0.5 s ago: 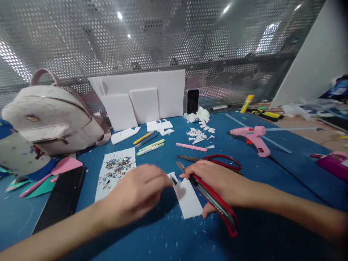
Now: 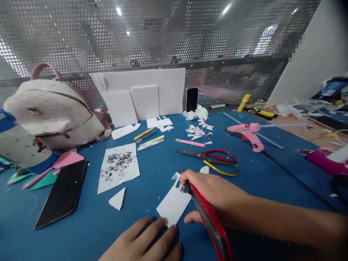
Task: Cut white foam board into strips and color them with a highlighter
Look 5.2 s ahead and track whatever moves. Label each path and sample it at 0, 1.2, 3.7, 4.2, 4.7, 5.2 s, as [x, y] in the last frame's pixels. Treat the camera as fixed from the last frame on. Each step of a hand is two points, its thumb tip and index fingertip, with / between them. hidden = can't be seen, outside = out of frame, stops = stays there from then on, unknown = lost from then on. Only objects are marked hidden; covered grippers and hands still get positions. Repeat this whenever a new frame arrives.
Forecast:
red utility knife: [207, 214] [215, 201] [227, 232] [247, 219] [214, 192] [203, 127]
small white foam board piece: [173, 205] [177, 201] [178, 206] [175, 205] [178, 204] [182, 218]
jagged white foam scrap: hidden hidden [184, 189] [193, 200] [193, 201] [197, 128]
left hand: [181, 259]/[190, 237] [169, 218]/[182, 213] [167, 229]/[181, 214] [164, 224]/[179, 213] [166, 220]/[177, 212] [168, 248]/[185, 227]
right hand: [187, 223]/[184, 187] [195, 197]/[189, 197] [217, 231]/[215, 243] [226, 214]/[212, 207] [193, 193]/[189, 183] [195, 131]/[196, 122]

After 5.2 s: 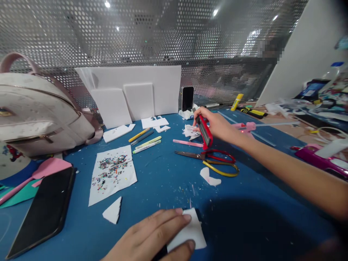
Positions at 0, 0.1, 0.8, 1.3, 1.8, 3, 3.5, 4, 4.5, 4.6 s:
red utility knife: [203, 128] [202, 125] [206, 186] [203, 188] [199, 189] [215, 225] [205, 225] [195, 226] [189, 221] [189, 221]
small white foam board piece: [189, 231] [187, 227] [171, 203] [169, 199] [176, 207] [179, 214] [179, 213] [179, 212] [177, 208] [177, 209]
left hand: outside/[193, 240] [174, 258]/[191, 236] [158, 217]/[163, 189] [163, 218]/[163, 188] [166, 227]/[177, 221] [166, 247]/[182, 233] unknown
right hand: [194, 131]/[195, 122] [195, 126]/[197, 117] [179, 198]/[178, 178] [178, 193]/[178, 179] [176, 193]/[176, 181] [200, 230]/[188, 220] [195, 225]/[189, 223] [196, 232]/[188, 235] [190, 232]/[196, 243] [190, 231]/[199, 245]

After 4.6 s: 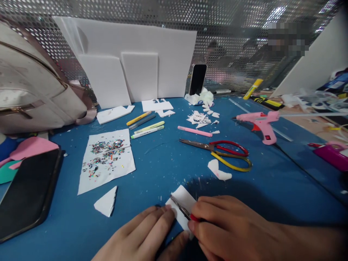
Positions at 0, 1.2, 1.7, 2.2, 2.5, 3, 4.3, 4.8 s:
red utility knife: [198, 222] [224, 255] [246, 254] [277, 252] [254, 227] [243, 232] outside hidden
small white foam board piece: [183, 205] [187, 211] [193, 211] [193, 211] [194, 209] [192, 206] [195, 209] [198, 206]
narrow white foam strip: hidden hidden [182, 222] [183, 220] [186, 225] [189, 228] [189, 230] [191, 232]
left hand: [171, 242]/[190, 232] [176, 252]/[190, 234] [175, 252]/[189, 232] [177, 255]/[186, 231] [175, 241]/[192, 220] [175, 238]/[192, 217] outside/[192, 221] outside/[193, 223]
right hand: [200, 235]/[210, 252] outside unknown

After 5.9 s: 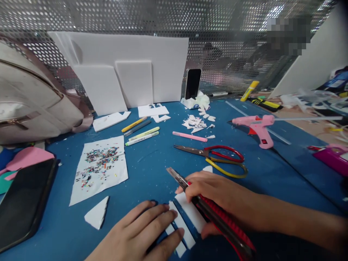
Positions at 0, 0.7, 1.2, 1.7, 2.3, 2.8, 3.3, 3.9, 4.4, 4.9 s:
red utility knife: [215, 214] [219, 218] [215, 218] [211, 231] [192, 245] [157, 160] [155, 177] stops
small white foam board piece: [191, 212] [190, 213] [190, 214] hidden hidden [191, 221] stops
narrow white foam strip: [174, 238] [175, 241] [173, 236] [168, 233] [155, 215] [127, 207] [134, 207] [132, 207] [129, 208] [135, 201]
narrow white foam strip: [182, 225] [181, 226] [181, 226] [181, 226] [167, 238] stops
left hand: [166, 252]/[184, 236] [160, 243]/[172, 231] [165, 256]/[177, 244] [158, 254]/[170, 253] [159, 216]/[159, 218] [127, 209]/[136, 213] [141, 202]/[143, 222] [138, 198]/[145, 210] [135, 197]/[142, 209] [140, 199]/[137, 201]
right hand: [197, 232]/[190, 206] [203, 237]/[192, 204] [200, 239]/[190, 206] [198, 259]/[185, 218] outside/[167, 225] [167, 168]/[177, 162] [142, 188]/[142, 193] [145, 180]/[143, 183] [136, 200]/[135, 201] [145, 187]/[144, 189]

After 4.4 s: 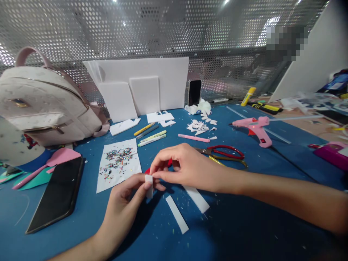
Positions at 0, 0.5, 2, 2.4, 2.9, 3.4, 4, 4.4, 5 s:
small white foam board piece: [197, 199] [197, 199] [197, 199] [197, 199] [198, 199] [198, 200] [162, 180] [187, 197] [186, 201]
narrow white foam strip: [149, 185] [152, 183] [153, 185] [159, 207] [161, 217] [161, 216] [161, 216] [161, 216] [165, 210]
narrow white foam strip: [177, 215] [177, 215] [177, 215] [177, 215] [175, 208] stops
left hand: [152, 180]/[157, 192] [155, 182]/[153, 185] [155, 183]/[153, 171] [160, 198]/[162, 192] [162, 202]/[162, 203] [156, 197]/[163, 198] [153, 187]/[153, 181] [172, 238]/[165, 182] [173, 226]/[168, 178]
right hand: [155, 178]/[153, 180] [159, 172]/[158, 173] [199, 115]/[197, 116] [184, 209]/[171, 189] [184, 228]/[169, 192] [197, 200]/[189, 193] [167, 176]/[165, 173] [185, 186]/[178, 190] [190, 213]/[177, 186]

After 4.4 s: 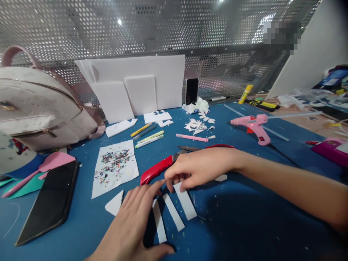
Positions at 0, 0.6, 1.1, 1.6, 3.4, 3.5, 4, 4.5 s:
red utility knife: [160, 167] [160, 167] [160, 167] [160, 167] [160, 167] [160, 167] [159, 169] [170, 130]
large notched white foam board: [157, 117] [157, 117] [157, 117] [157, 117] hidden [159, 116] [157, 112] [138, 94]
narrow white foam strip: [159, 221] [163, 215] stops
left hand: [171, 244]/[163, 185] [172, 231]/[165, 181] [172, 223]/[170, 184] [178, 233]/[169, 186] unknown
right hand: [183, 188]/[176, 193] [189, 217]/[176, 189] [191, 220]/[176, 187] [192, 221]/[177, 188] [175, 161]/[167, 161] [175, 161]/[168, 161] [172, 163]/[164, 163] [173, 136]/[170, 133]

